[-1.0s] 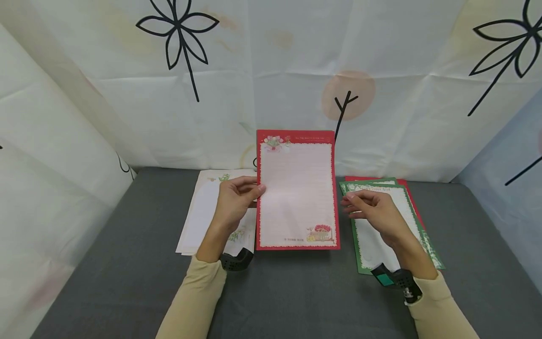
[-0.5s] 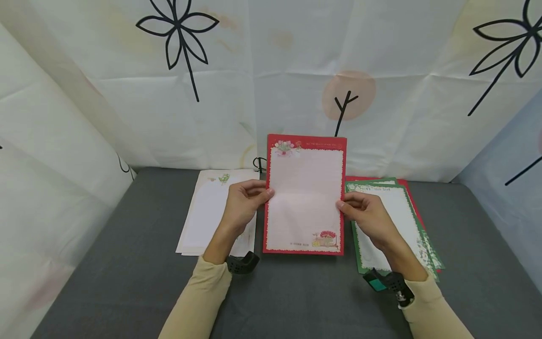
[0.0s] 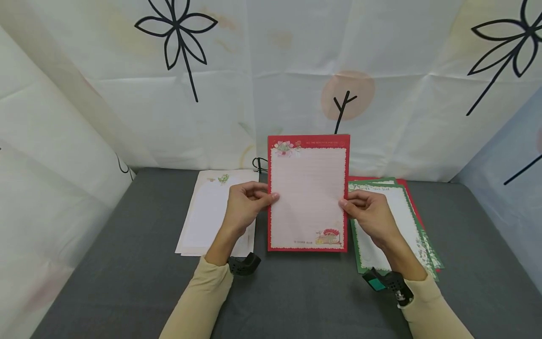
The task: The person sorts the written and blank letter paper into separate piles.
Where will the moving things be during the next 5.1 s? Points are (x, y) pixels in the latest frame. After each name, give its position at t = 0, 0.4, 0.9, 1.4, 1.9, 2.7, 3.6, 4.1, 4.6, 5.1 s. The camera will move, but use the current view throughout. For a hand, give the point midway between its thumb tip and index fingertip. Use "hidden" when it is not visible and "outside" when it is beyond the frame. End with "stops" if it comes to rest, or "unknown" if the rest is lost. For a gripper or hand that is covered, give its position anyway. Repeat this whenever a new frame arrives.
red-bordered letter paper: (308, 193) (301, 192) (273, 184) (232, 185) (213, 201) (214, 216) stops
green-bordered floral letter paper: hidden (346, 181) (327, 186) (317, 186) (316, 187) (316, 187) (311, 189) (304, 193) stops
left hand: (273, 193) (267, 191) (241, 183) (202, 179) (180, 181) (182, 178) (248, 184) (269, 196) (265, 192) (265, 192)
right hand: (340, 203) (342, 200) (348, 195) (349, 194) (348, 194) (348, 194) (344, 197) (338, 200) (334, 202) (334, 203)

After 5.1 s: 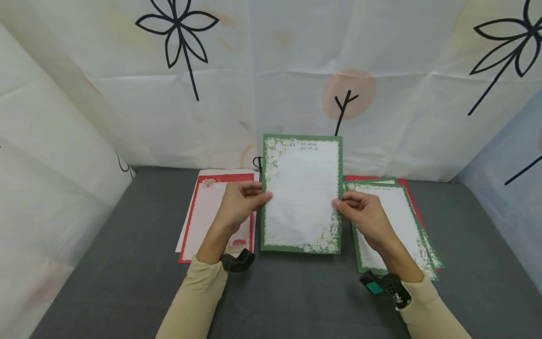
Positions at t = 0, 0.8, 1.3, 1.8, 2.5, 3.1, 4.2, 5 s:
green-bordered floral letter paper: (302, 194) (302, 194) (303, 193) (315, 189) (367, 177) (384, 192) (389, 206) (383, 227)
right hand: (335, 202) (336, 201) (336, 201) (348, 196) (400, 188) (417, 194) (430, 204) unknown

